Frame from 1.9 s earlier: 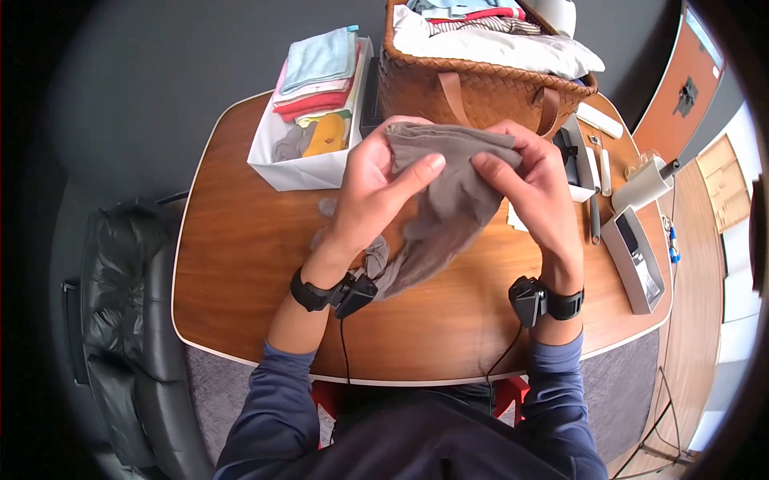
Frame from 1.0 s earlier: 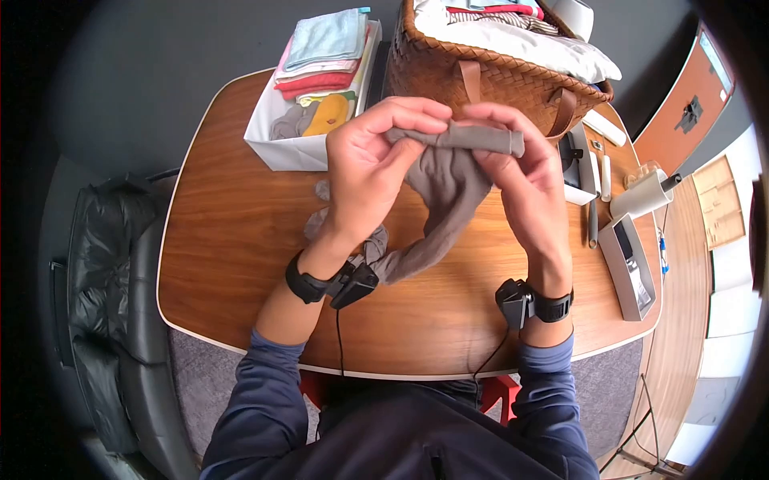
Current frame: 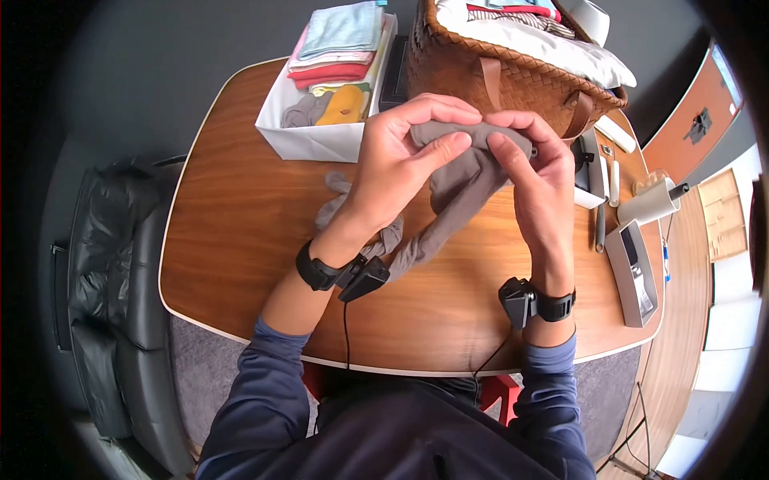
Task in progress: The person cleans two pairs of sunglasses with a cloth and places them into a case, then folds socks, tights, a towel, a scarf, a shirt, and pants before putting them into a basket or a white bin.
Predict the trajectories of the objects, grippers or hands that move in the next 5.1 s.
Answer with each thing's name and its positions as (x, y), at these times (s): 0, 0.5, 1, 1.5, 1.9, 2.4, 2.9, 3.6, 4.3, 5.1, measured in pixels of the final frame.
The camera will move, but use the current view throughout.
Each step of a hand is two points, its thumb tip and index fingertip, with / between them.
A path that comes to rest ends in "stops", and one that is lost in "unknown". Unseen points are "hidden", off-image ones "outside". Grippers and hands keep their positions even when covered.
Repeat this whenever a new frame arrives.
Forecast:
gray tights: (466, 174) (477, 162) (465, 161) (471, 142) (438, 183) (453, 165) (514, 195) (517, 167) (405, 125) (311, 103)
gray tights: hidden hidden hidden (503, 174) (503, 174) (503, 174) (503, 174) (503, 174) (503, 174) (528, 196)
left hand: (470, 135)/(476, 114) (474, 143)/(476, 114) (471, 135)/(471, 106) (481, 142)/(469, 97) (464, 146)/(436, 152) (475, 170)/(464, 168) (483, 193)/(468, 184) (492, 196)/(466, 192) (333, 95)/(321, 88) (488, 203)/(508, 179)
right hand: (493, 143)/(492, 116) (490, 143)/(495, 120) (494, 143)/(490, 117) (498, 141)/(494, 109) (484, 194)/(476, 170) (502, 167)/(501, 145) (513, 204)/(506, 188) (526, 176)/(527, 161) (606, 144)/(599, 130) (661, 159)/(654, 143)

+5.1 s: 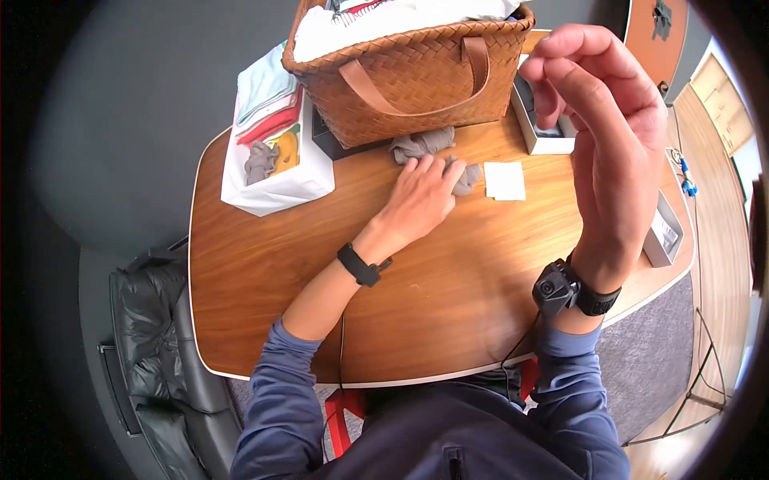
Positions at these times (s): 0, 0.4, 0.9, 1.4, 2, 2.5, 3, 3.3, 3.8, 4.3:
gray tights: (461, 176) (260, 202) (252, 181) (375, 219) (461, 243) (389, 272) (389, 233) (387, 228) (363, 252) (379, 222)
left hand: (447, 192)/(458, 160) (310, 168)/(343, 150) (390, 215)/(326, 118) (297, 216)/(310, 220) (206, 253)/(216, 255) (379, 257)/(386, 241) (237, 240)/(244, 252) (215, 245)/(224, 257) (296, 254)/(279, 218) (372, 213)/(371, 216)
right hand: (564, 63)/(542, 47) (408, 148)/(382, 122) (355, 168)/(353, 128) (445, 221)/(429, 193) (461, 219)/(460, 205) (403, 230)/(392, 213) (458, 210)/(455, 199) (471, 214)/(462, 189) (432, 213)/(426, 196) (438, 191)/(428, 181)

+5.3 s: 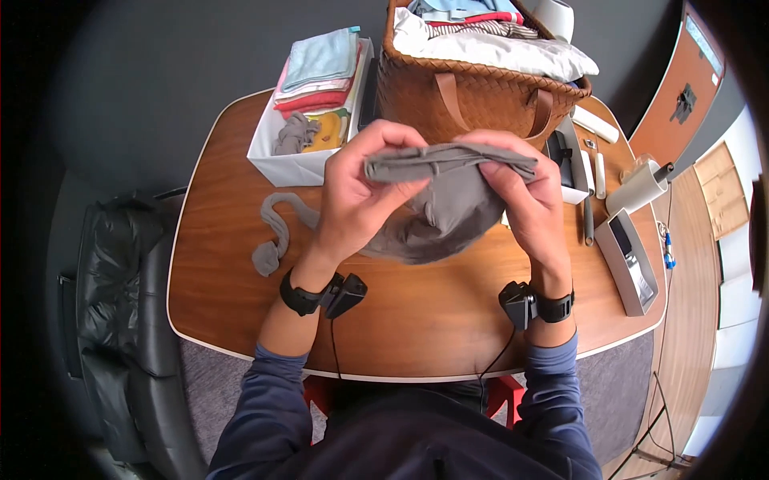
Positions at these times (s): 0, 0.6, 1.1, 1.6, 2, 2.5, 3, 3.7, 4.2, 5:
gray tights: (447, 198) (441, 197) (433, 194) (457, 192) (450, 158) (446, 146) (423, 169) (428, 168) (449, 167) (436, 177)
left hand: (427, 181)/(424, 150) (425, 160)/(410, 153) (406, 155)/(412, 134) (454, 247)/(456, 214) (462, 210)/(464, 193) (450, 174)/(430, 104) (437, 179)/(430, 137) (398, 132)/(412, 119) (426, 150)/(432, 112) (420, 153)/(428, 118)
right hand: (485, 163)/(459, 151) (460, 163)/(455, 139) (466, 162)/(453, 154) (484, 158)/(473, 137) (501, 157)/(482, 136) (496, 157)/(476, 116) (487, 160)/(454, 135) (476, 149)/(471, 117) (488, 150)/(475, 115) (475, 151)/(458, 129)

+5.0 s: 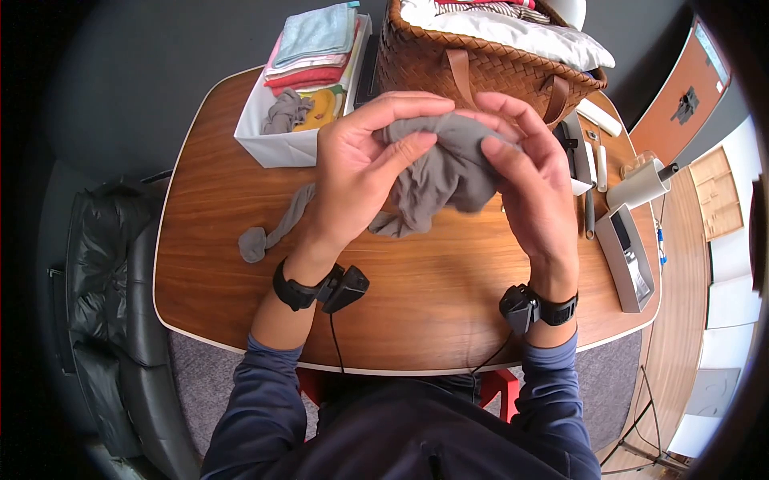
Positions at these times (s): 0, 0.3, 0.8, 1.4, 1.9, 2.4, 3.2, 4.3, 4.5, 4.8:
gray tights: (447, 162) (457, 144) (447, 171) (464, 161) (457, 185) (437, 180) (454, 114) (268, 101) (266, 106) (262, 115)
left hand: (431, 134)/(441, 96) (456, 136)/(463, 121) (440, 174)/(423, 163) (458, 243)/(437, 231) (432, 144)/(426, 140) (432, 153)/(423, 147) (438, 125)/(470, 116) (258, 104)/(257, 103) (291, 72)/(294, 66) (459, 163)/(471, 146)
right hand: (492, 136)/(474, 110) (495, 132)/(488, 95) (501, 177)/(483, 159) (508, 170)/(493, 147) (498, 177)/(487, 161) (489, 181)/(487, 152) (502, 152)/(505, 134) (631, 145)/(620, 129) (652, 152)/(642, 132) (663, 162)/(655, 143)

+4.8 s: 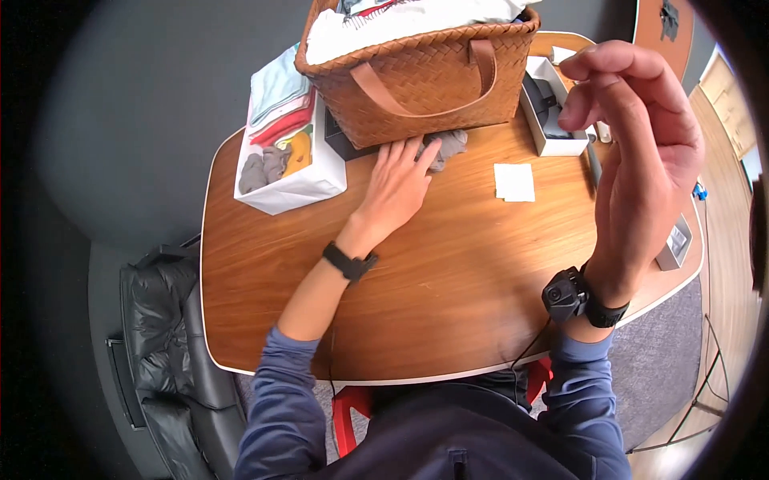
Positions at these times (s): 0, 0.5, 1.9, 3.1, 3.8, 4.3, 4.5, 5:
light gray sheer tights: (445, 146) (388, 180) (374, 161) (410, 205) (359, 210) (429, 251) (370, 271) (342, 220)
left hand: (429, 164)/(435, 143) (360, 173)/(384, 175) (282, 160)/(289, 168) (335, 191)/(343, 207) (209, 167)/(229, 185) (361, 235)/(356, 170) (372, 213)/(366, 174) (336, 176)/(325, 141)
right hand: (610, 82)/(588, 60) (431, 190)/(381, 141) (425, 128)/(409, 99) (479, 170)/(445, 139) (494, 202)/(480, 188) (464, 229)/(412, 140) (409, 222)/(368, 137) (367, 171)/(362, 128)

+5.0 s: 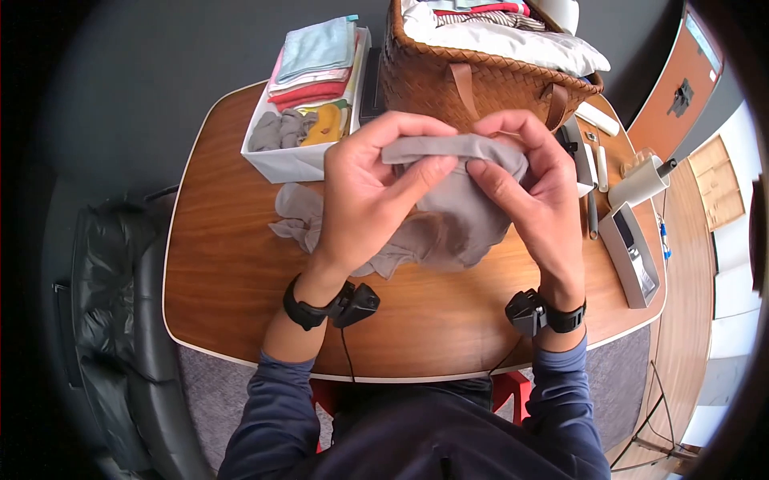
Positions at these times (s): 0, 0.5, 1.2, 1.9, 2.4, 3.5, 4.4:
light gray sheer tights: (454, 204) (463, 211) (447, 182) (425, 162) (452, 159) (462, 132) (478, 124)
left hand: (452, 159)/(446, 122) (407, 171)/(431, 148) (426, 148)/(435, 118) (421, 147)/(412, 135) (431, 166)/(426, 83) (468, 223)/(466, 191) (459, 201)/(449, 189)
right hand: (475, 165)/(477, 124) (457, 161)/(446, 120) (477, 154)/(469, 113) (487, 180)/(465, 159) (518, 152)/(494, 129) (497, 143)/(505, 96) (505, 148)/(512, 123)

